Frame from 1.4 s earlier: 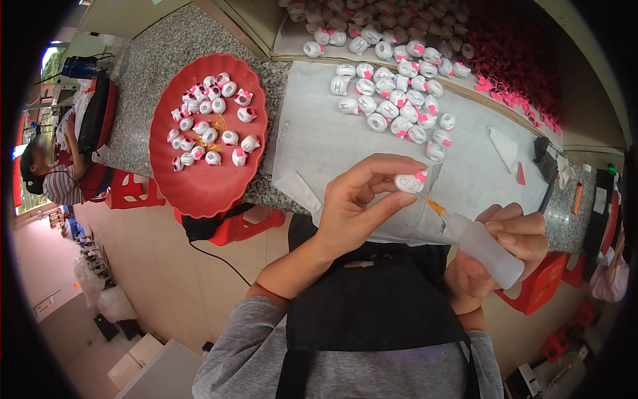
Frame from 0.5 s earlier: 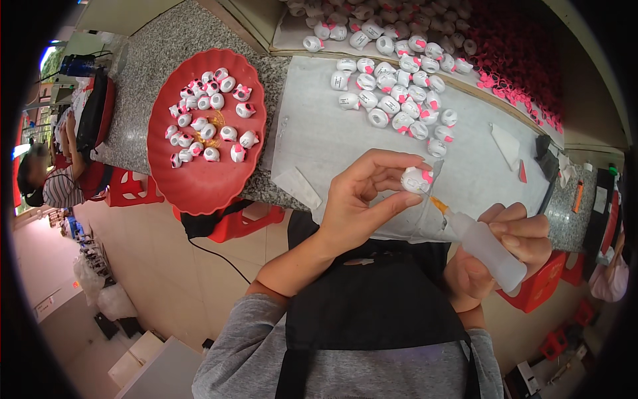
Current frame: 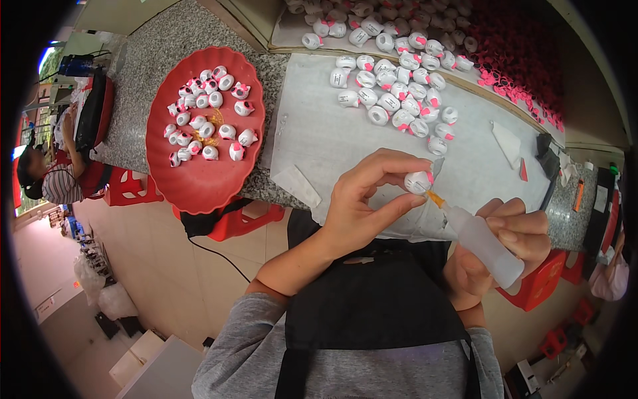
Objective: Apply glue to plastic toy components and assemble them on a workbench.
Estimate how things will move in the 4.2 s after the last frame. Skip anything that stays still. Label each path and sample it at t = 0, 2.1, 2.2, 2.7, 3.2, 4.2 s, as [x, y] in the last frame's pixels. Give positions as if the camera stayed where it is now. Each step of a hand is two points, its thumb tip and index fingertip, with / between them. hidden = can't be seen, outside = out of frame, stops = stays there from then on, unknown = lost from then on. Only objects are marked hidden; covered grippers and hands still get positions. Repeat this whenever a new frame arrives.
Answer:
translucent glue bottle with orange tip: [484, 246] [458, 165] [464, 171] [465, 181] [450, 191] [449, 186]
white toy cat head with pink bow: [419, 183] [398, 166] [396, 162] [409, 169] [413, 186] [412, 183]
tiny pink toy sunglasses: hidden [420, 168] [422, 174] [412, 179] [411, 197] [409, 193]
left hand: [416, 202]/[422, 165] [394, 186]/[392, 146] [393, 183]/[389, 140] [404, 186]/[403, 158] [406, 205]/[412, 173] [404, 203]/[408, 172]
right hand: [459, 266]/[504, 237] [421, 173]/[429, 163] [430, 175]/[437, 167] [424, 183]/[433, 175] [409, 205]/[422, 165] [415, 197]/[417, 168]

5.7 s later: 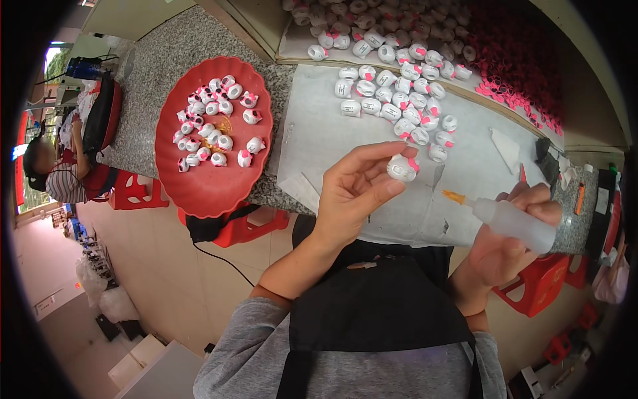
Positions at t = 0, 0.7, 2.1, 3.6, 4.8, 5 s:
translucent glue bottle with orange tip: [511, 222] [482, 248] [513, 197] [456, 188] [440, 190] [468, 181]
white toy cat head with pink bow: [403, 168] [408, 177] [391, 163] [400, 180] [397, 190] [253, 137]
left hand: [400, 186]/[398, 145] [405, 197]/[403, 155] [390, 184]/[384, 146] [403, 199]/[400, 167] [397, 201]/[400, 179] [257, 143]/[249, 125]
right hand: [511, 242]/[538, 206] [461, 268]/[504, 243] [503, 204]/[525, 191] [415, 192]/[427, 181] [405, 201]/[409, 170] [436, 183]/[437, 149]

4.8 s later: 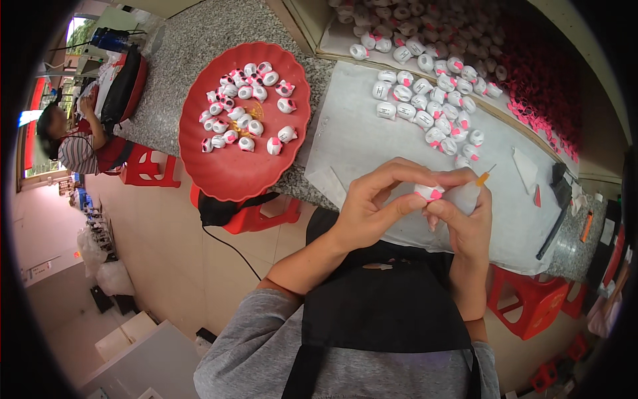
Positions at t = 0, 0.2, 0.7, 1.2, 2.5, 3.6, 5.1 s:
translucent glue bottle with orange tip: [463, 198] [489, 192] [508, 199] [528, 209] [493, 244] [483, 245] [496, 184]
white toy cat head with pink bow: [429, 192] [285, 124] [255, 110] stops
white toy cat head with pink bow: [435, 137] [435, 137] [434, 134] [430, 165] [428, 175] [430, 177] [402, 159]
left hand: [423, 203]/[428, 182] [291, 131]/[285, 112] [430, 150]/[442, 138] [424, 179]/[429, 157] [423, 192]/[422, 152] [424, 194]/[428, 162] [396, 176]/[393, 142]
right hand: [429, 204]/[435, 175] [459, 191]/[462, 158] [504, 205]/[512, 173] [523, 224]/[534, 197] [469, 259]/[515, 246] [457, 262]/[503, 243] [472, 168]/[473, 164]

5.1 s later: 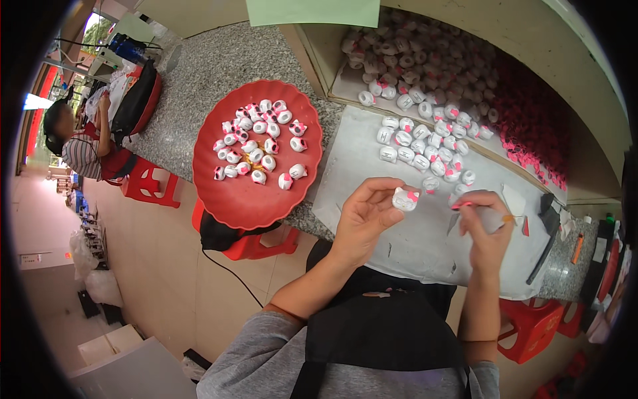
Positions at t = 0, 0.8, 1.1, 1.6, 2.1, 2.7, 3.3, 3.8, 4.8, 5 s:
translucent glue bottle with orange tip: [486, 219] [474, 245] [470, 244] [466, 247] [467, 241] [464, 238] [450, 241] [509, 249] [510, 265] [485, 287]
white toy cat head with pink bow: [405, 199] [426, 223] [433, 225] [436, 239] [437, 237] [436, 227] [399, 237] [283, 188] stops
white toy cat head with pink bow: [463, 190] [463, 190] [463, 190] [463, 190] [463, 190] [463, 190] [463, 190] [463, 190] [423, 217] [424, 222]
tiny pink toy sunglasses: [462, 205] [430, 240] [429, 233] [431, 246] [431, 244] [430, 235] hidden hidden hidden hidden
left hand: [399, 214]/[397, 184] [416, 237]/[421, 215] [424, 241]/[428, 218] [423, 251]/[429, 230] [423, 248]/[428, 227] [423, 241]/[427, 218] [408, 247]/[411, 227] [392, 205]/[398, 191] [420, 232]/[418, 206] [421, 237]/[418, 205]
right hand: [465, 206]/[466, 203] [440, 242]/[447, 235] [438, 237]/[447, 232] [428, 252]/[436, 224] [432, 247]/[437, 223] [433, 238]/[435, 214] [426, 242]/[427, 214] [492, 241]/[495, 216] [511, 278]/[524, 251] [464, 310]/[500, 279]

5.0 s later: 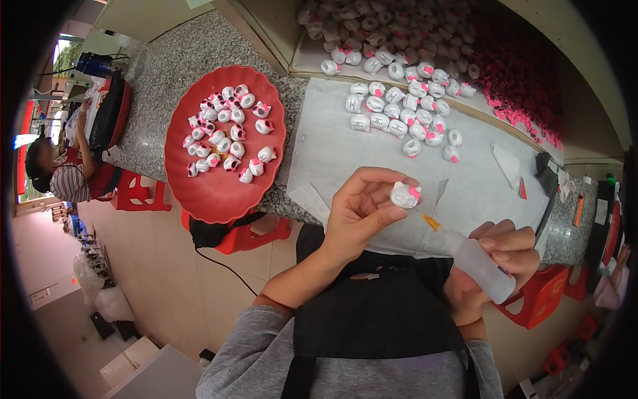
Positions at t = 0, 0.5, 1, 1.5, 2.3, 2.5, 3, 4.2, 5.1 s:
translucent glue bottle with orange tip: [480, 266] [468, 267] [469, 268] [467, 269] [466, 257] [520, 200] [483, 83] [441, 184] [449, 204]
white toy cat head with pink bow: [405, 195] [406, 197] [408, 200] [410, 201] [407, 198] [362, 167] [339, 165] [388, 184] [397, 193]
tiny pink toy sunglasses: hidden hidden hidden hidden hidden hidden hidden [407, 180] [399, 202]
right hand: [456, 296]/[497, 256] [439, 288]/[489, 260] [442, 289]/[492, 266] [437, 289]/[488, 266] [442, 274]/[490, 251] [507, 198]/[528, 190] [478, 86]/[480, 72] [411, 187]/[413, 179] [410, 206]/[418, 194]

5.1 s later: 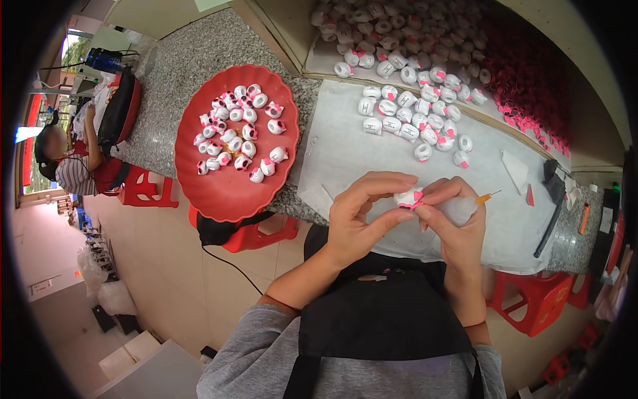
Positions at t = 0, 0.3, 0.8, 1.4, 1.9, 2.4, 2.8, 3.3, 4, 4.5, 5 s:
translucent glue bottle with orange tip: [459, 208] [448, 217] [451, 225] [453, 220] [453, 215] [445, 209] [447, 213] [453, 211] [500, 212] [504, 209] [494, 205]
white toy cat head with pink bow: [408, 197] [409, 202] [415, 221] [417, 211] [415, 208] [408, 205] [411, 207] [417, 211] [261, 142] stops
white toy cat head with pink bow: [462, 160] [462, 160] [462, 160] [462, 160] [462, 160] [462, 160] [462, 160] [462, 160] [462, 160] [432, 161] [399, 175]
tiny pink toy sunglasses: [410, 205] [407, 210] [414, 230] [415, 219] hidden hidden hidden [415, 219] hidden hidden hidden
left hand: [408, 215]/[407, 189] [401, 217]/[405, 191] [407, 234]/[411, 215] [408, 222]/[416, 196] [405, 219]/[413, 194] [400, 222]/[411, 197] [401, 216]/[409, 196] [406, 218]/[414, 196] [402, 165]/[420, 149] [431, 173]/[438, 159] [401, 186]/[405, 163]
right hand: [420, 210]/[428, 198] [412, 225]/[423, 189] [413, 234]/[419, 210] [418, 223]/[422, 198] [420, 219]/[424, 196] [415, 213]/[419, 190] [409, 218]/[417, 193] [418, 218]/[423, 196] [498, 219]/[504, 185] [504, 216]/[512, 189] [490, 214]/[497, 188]

